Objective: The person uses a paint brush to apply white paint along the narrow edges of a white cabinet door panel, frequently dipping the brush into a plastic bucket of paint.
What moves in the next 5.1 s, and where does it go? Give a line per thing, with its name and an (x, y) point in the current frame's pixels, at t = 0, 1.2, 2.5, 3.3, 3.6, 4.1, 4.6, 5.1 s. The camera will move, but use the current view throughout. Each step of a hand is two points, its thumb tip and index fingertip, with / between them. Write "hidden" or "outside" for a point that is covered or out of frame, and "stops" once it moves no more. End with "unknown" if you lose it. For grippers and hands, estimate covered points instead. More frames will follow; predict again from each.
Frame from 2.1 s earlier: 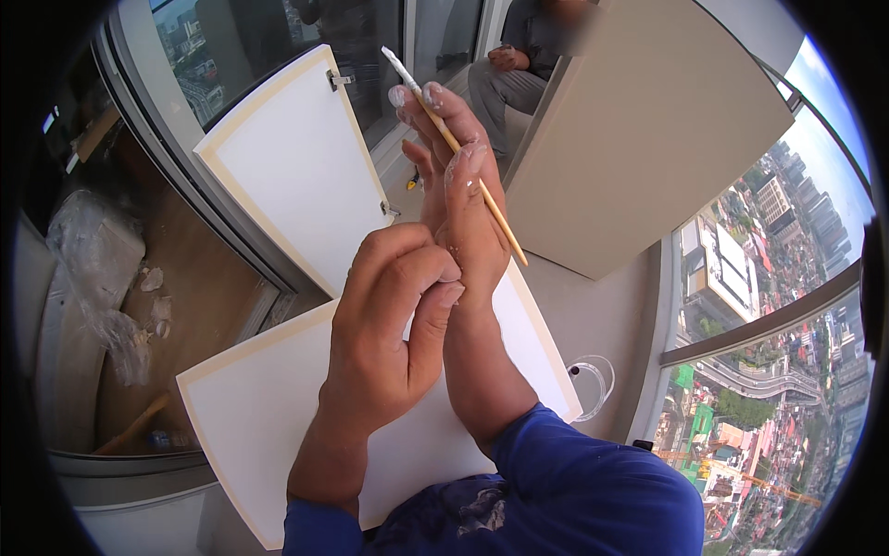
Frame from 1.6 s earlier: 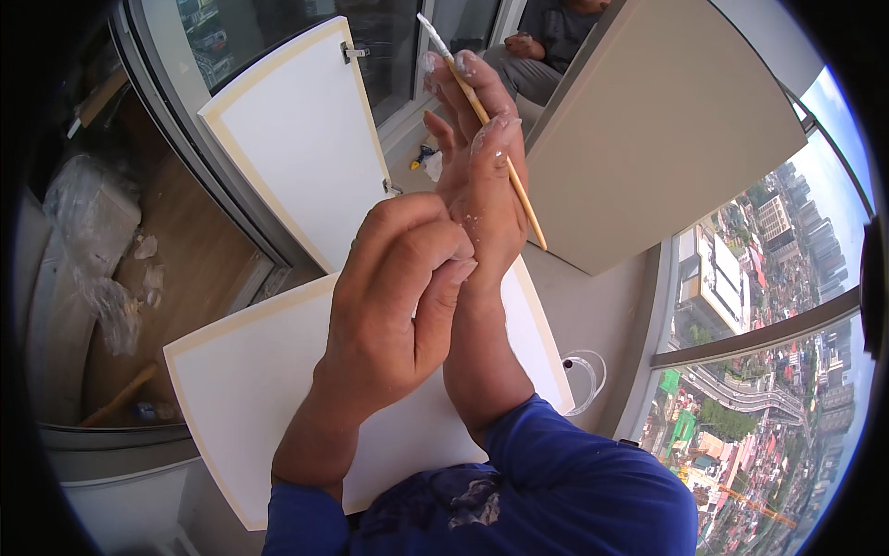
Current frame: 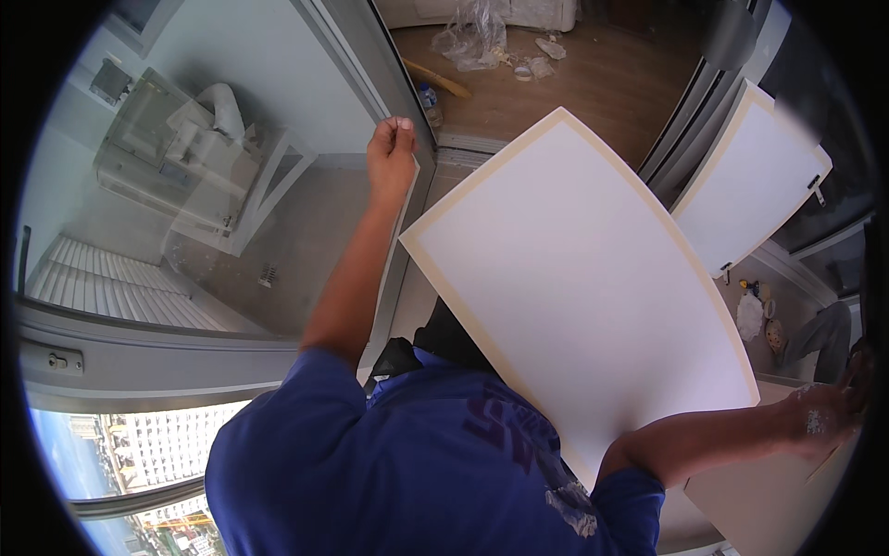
thin wooden paint brush: (825, 460) (715, 551) hidden (611, 511) (587, 539) (576, 535) (648, 531) (704, 517)
white cabinet door panel with taped edges: (590, 285) (600, 325) (611, 335) (608, 335) (610, 340) stops
left hand: (409, 117)/(415, 131) (711, 342)/(728, 317) (715, 320)/(728, 294) (713, 310)/(726, 285) (717, 317)/(730, 291) (716, 312)/(729, 284) stops

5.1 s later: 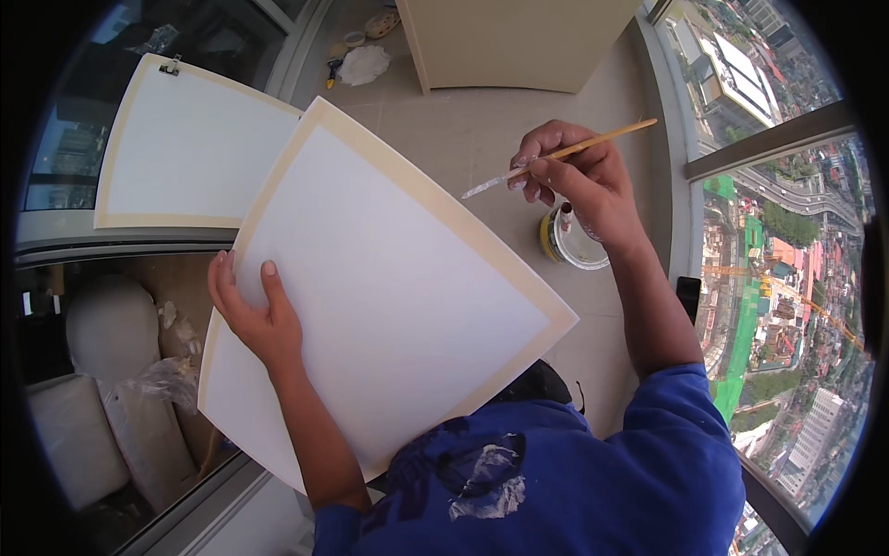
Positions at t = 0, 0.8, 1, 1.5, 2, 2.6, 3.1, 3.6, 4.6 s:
thin wooden paint brush: (561, 154) (557, 153) (555, 154) (547, 147) (562, 159) (567, 169) (540, 148) stops
right hand: (537, 166)/(524, 165) (532, 178)/(521, 180) (530, 180)/(521, 182) (520, 171)/(514, 176) (533, 187)/(531, 190) (537, 197)/(529, 201) (509, 174)/(506, 177) (505, 172)/(497, 173) (501, 170)/(495, 171)

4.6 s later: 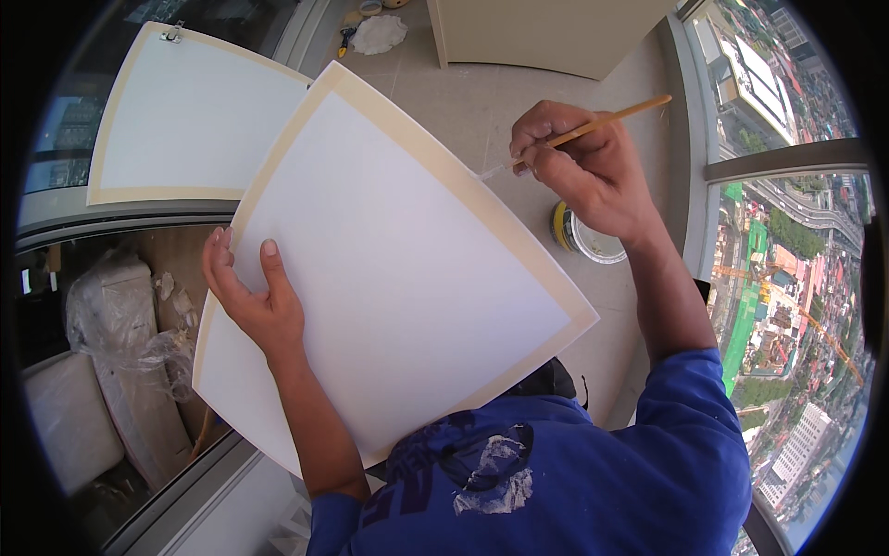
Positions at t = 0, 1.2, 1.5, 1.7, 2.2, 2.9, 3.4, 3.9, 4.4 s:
thin wooden paint brush: (575, 133) (582, 139) (606, 165) (615, 168) (591, 163) (633, 184) (633, 204) (600, 208) hidden
white cabinet door panel with taped edges: hidden (380, 276) (380, 272) (381, 272) (364, 294) (369, 284) (374, 285) (340, 299) (373, 286)
right hand: (536, 157)/(528, 157) (542, 159)/(535, 161) (572, 193)/(567, 195) (589, 186)/(578, 191) (570, 172)/(553, 175) (615, 184)/(610, 181) (620, 208)/(618, 203) (596, 197)/(592, 202) (592, 206)/(593, 213)

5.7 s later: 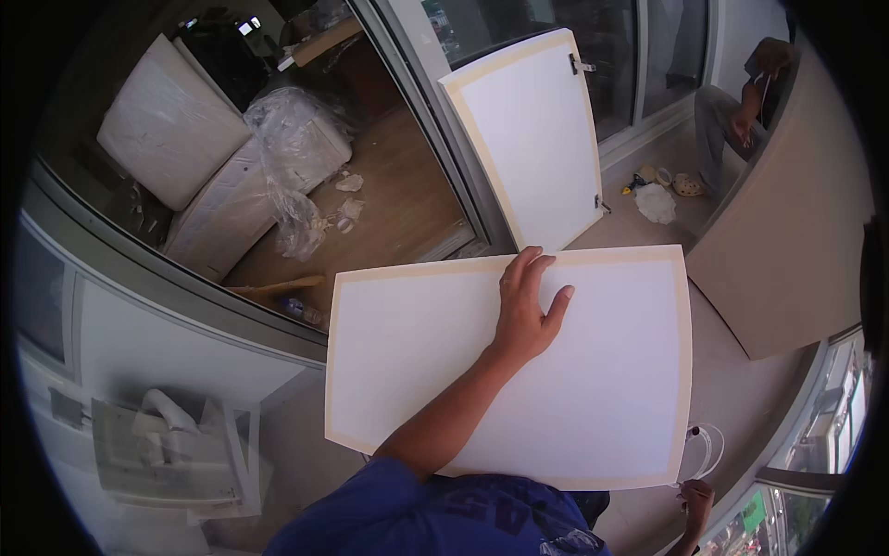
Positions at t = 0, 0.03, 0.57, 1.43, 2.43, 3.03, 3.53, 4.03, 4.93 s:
thin wooden paint brush: (686, 492) (686, 488) (721, 418) (731, 309) (733, 301) stops
white cabinet door panel with taped edges: (514, 364) (509, 368) (534, 351) (545, 349) (551, 345) (555, 342) stops
left hand: (549, 278)/(530, 250) (547, 280)/(527, 251) (516, 272)/(496, 243) (492, 272)/(474, 242) (500, 281)/(482, 248) stops
right hand: (686, 468)/(684, 468) (690, 468)/(687, 468) (727, 418)/(721, 414) (723, 301)/(707, 300) (711, 305)/(703, 299) stops

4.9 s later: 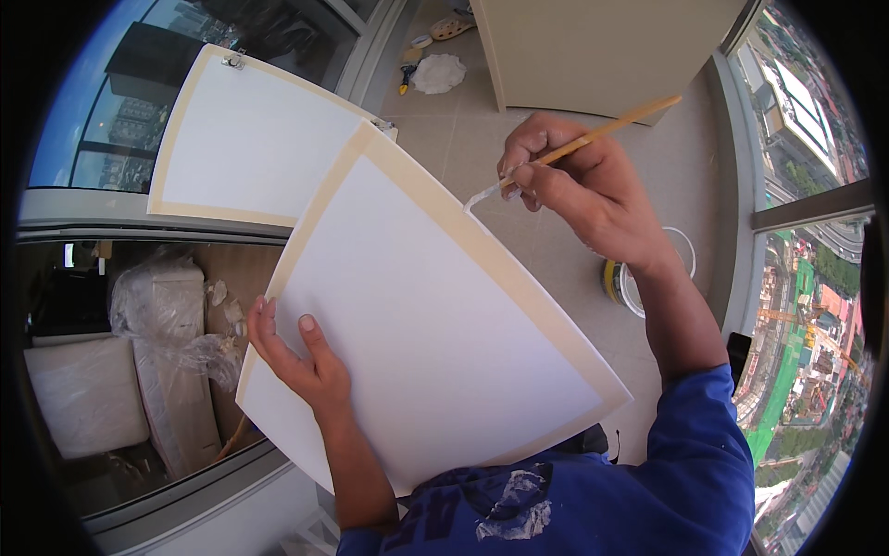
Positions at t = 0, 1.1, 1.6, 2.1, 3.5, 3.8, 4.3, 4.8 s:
thin wooden paint brush: (574, 145) (584, 158) (581, 165) (612, 173) (604, 176) (619, 191) (578, 157) (615, 201)
right hand: (525, 179)/(517, 181) (531, 190)/(521, 190) (535, 202)/(521, 202) (567, 225)/(562, 222) (556, 219)/(544, 218) (575, 233)/(568, 233) (530, 187)/(524, 190) (566, 235)/(560, 240)

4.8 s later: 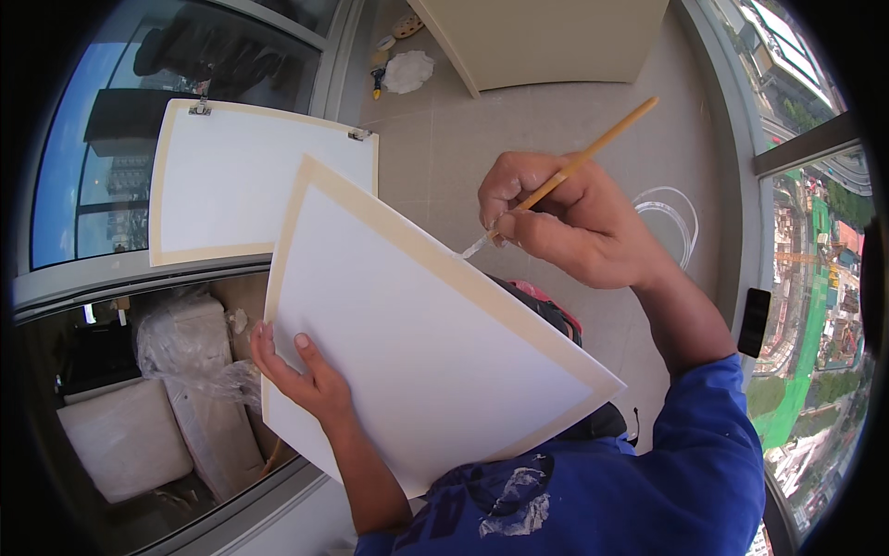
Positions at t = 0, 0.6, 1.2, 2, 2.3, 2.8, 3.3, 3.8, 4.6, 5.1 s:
thin wooden paint brush: (561, 175) (521, 144) (549, 175) (640, 141) (690, 215) (649, 220) (653, 218) (685, 235) (649, 215) (647, 218)
white cabinet door panel with taped edges: (400, 336) (400, 338) (398, 328) (397, 338) (418, 332) (424, 327) (426, 328) (425, 331) (430, 335) (435, 331)
left hand: (298, 336)/(270, 325) (298, 338)/(270, 327) (295, 342)/(267, 330) (289, 347)/(262, 333) (286, 344)/(263, 330) (287, 334)/(264, 323) (286, 334)/(265, 321) (287, 333)/(265, 322) (293, 324)/(272, 313) (295, 318)/(272, 308)
right hand: (510, 223)/(506, 230) (474, 192)/(470, 199) (503, 221)/(501, 226) (612, 151)/(604, 150) (670, 221)/(669, 218) (640, 222)/(639, 224) (638, 221)/(642, 224) (675, 237)/(669, 233) (636, 215)/(637, 216) (635, 212)/(633, 219)

